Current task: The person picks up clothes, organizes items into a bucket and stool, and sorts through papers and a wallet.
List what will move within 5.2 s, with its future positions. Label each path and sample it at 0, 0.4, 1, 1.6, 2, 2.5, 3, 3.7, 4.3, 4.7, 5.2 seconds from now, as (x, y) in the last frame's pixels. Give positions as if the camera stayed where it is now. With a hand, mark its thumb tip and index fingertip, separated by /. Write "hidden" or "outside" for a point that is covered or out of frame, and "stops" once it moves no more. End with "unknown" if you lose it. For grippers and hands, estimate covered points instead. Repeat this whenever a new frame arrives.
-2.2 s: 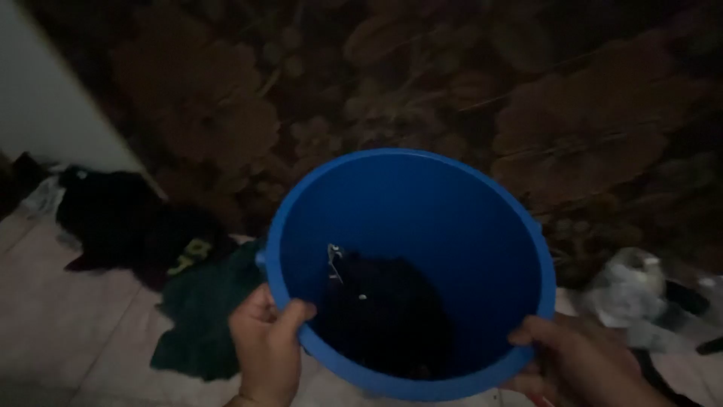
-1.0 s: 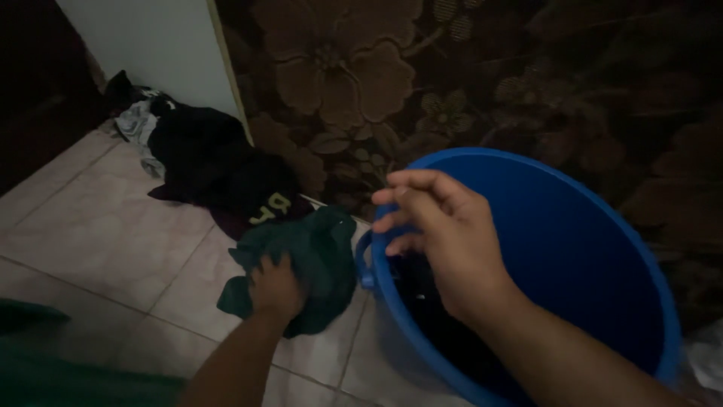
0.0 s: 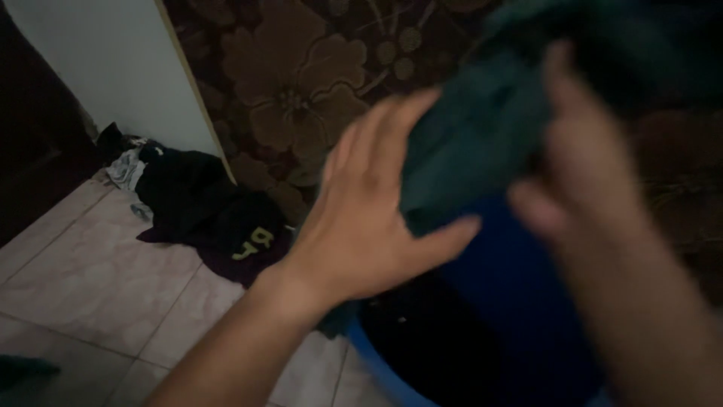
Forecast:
dark green garment: (480, 136) (439, 234) (435, 334) (435, 334) (435, 334) (435, 334) (435, 334) hidden hidden hidden hidden
black garment with yellow letters: (209, 206) (209, 206) (211, 201) (204, 188) (366, 198) (361, 243) (342, 229) (429, 256) (461, 319) stops
purple knit garment with red piece: (232, 266) (232, 266) (232, 266) (232, 266) (232, 266) (232, 266) (232, 266) (232, 266) (232, 266) (232, 266) (242, 238)
left hand: (451, 228)/(429, 107) (418, 210)/(412, 148) (253, 257)/(229, 234) (236, 191)/(235, 206) (502, 178)/(465, 186) (311, 293)/(301, 252) (263, 189)/(267, 165) (414, 342)/(430, 342) (291, 196)/(298, 195) (300, 256)/(298, 250) (282, 289)/(269, 284)
right hand: (555, 60)/(502, 61) (496, 234)/(501, 221) (431, 234)/(428, 235) (431, 246)/(428, 247) (409, 245)/(416, 196) (441, 187)/(419, 190) (501, 209)/(481, 204) (494, 232)/(479, 212) (482, 267)/(464, 203) (412, 225)/(409, 224) (398, 258)/(398, 258)

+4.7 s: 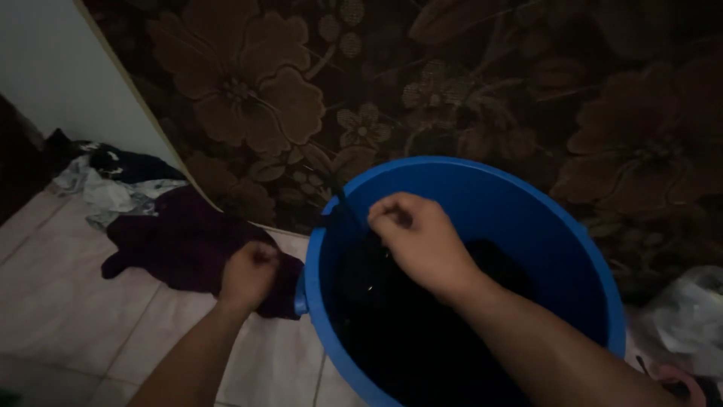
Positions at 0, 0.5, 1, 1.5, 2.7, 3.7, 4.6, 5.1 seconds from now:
purple knit garment with red piece: (198, 246) (205, 251) (163, 250) (150, 210) (195, 94) (381, 203) (421, 264) (432, 250)
left hand: (272, 257)/(270, 251) (260, 291)/(246, 287) (215, 236)/(217, 237) (168, 164)/(169, 151) (122, 97)/(123, 59) (234, 160)/(252, 151) (394, 279)/(401, 283) (226, 197)/(239, 197)
right hand: (373, 220)/(373, 219) (363, 255)/(365, 255) (250, 230)/(251, 207) (243, 243)/(237, 192) (302, 226)/(364, 63) (476, 197)/(493, 186) (438, 311)/(412, 284) (255, 164)/(260, 177)

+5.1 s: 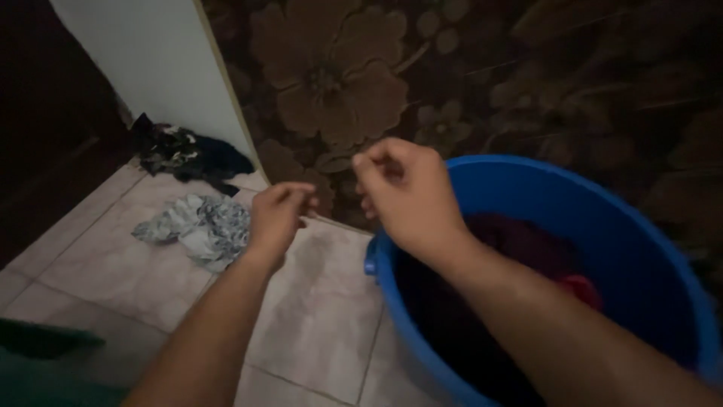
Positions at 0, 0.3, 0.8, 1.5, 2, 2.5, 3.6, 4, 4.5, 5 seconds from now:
gray and white patterned shirt: (201, 228) (200, 221) (222, 222) (426, 138) (511, 218) (612, 295) (599, 258) (569, 294) (531, 312) (514, 306)
left hand: (301, 189)/(312, 190) (261, 257)/(256, 246) (280, 220)/(262, 227) (328, 212)/(321, 211) (536, 314)/(516, 270) (400, 226)/(386, 217) (512, 124)/(486, 71) (514, 235)/(483, 205) (445, 290)/(441, 255) (471, 358)/(456, 310)
right hand: (355, 160)/(355, 172) (342, 182)/(346, 191) (329, 204)/(334, 201) (489, 125)/(467, 120) outside (527, 313)/(510, 231) (618, 232)/(597, 224) (594, 245)/(585, 208) (499, 316)/(464, 277) (520, 359)/(457, 288)

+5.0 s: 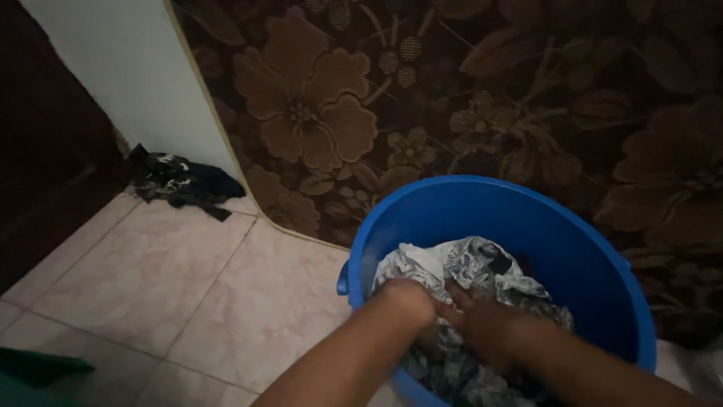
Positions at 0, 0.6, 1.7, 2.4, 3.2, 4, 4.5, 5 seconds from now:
gray and white patterned shirt: (469, 311) (447, 306) (448, 329) (443, 333) (451, 320) stops
left hand: (440, 365)/(430, 320) (411, 358)/(426, 317) (402, 334)/(400, 303) (395, 337)/(385, 304) (375, 195)/(371, 193) (25, 106)/(17, 107) (112, 164)/(101, 170) (142, 190)/(130, 185)
right hand: (488, 364)/(429, 298) (456, 361)/(413, 299) (452, 351)/(406, 294) (453, 354)/(397, 295) (414, 243)/(385, 211) (113, 77)/(130, 91) (177, 160)/(193, 167) (200, 202)/(214, 194)

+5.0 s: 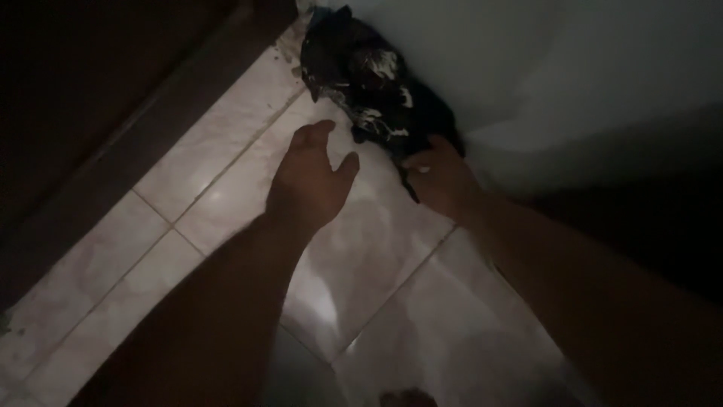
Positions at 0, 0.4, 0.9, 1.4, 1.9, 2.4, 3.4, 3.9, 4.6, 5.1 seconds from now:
dark navy patterned garment: (378, 96) (378, 114) (454, 117) hidden outside outside outside outside outside outside
left hand: (355, 162)/(329, 122) (355, 179)/(315, 121) (438, 57)/(454, 22) unknown
right hand: (410, 172)/(424, 146) (435, 143)/(410, 129) (641, 94)/(518, 74) unknown

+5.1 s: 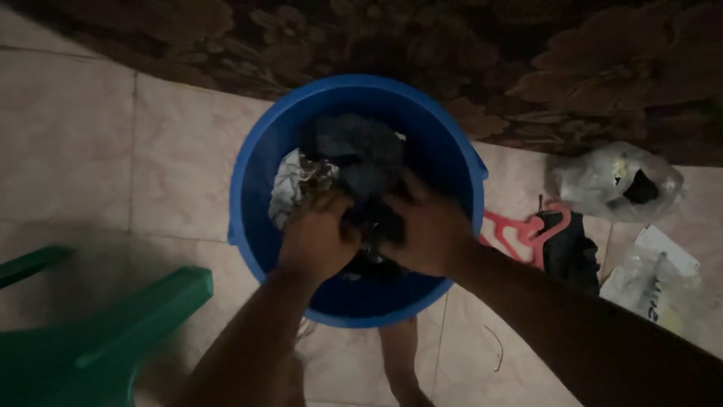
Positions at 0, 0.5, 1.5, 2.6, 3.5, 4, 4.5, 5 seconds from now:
green plastic stool: (85, 350) (85, 350) (85, 350) (85, 350) (85, 350) (85, 350) (93, 350) (43, 317)
left hand: (354, 235)/(348, 202) (321, 209)/(309, 214) (299, 233)/(297, 240) (295, 224)/(301, 236) outside outside outside outside
right hand: (384, 250)/(379, 189) (437, 169)/(454, 166) (388, 221)/(396, 230) (410, 201)/(417, 218) outside outside outside outside

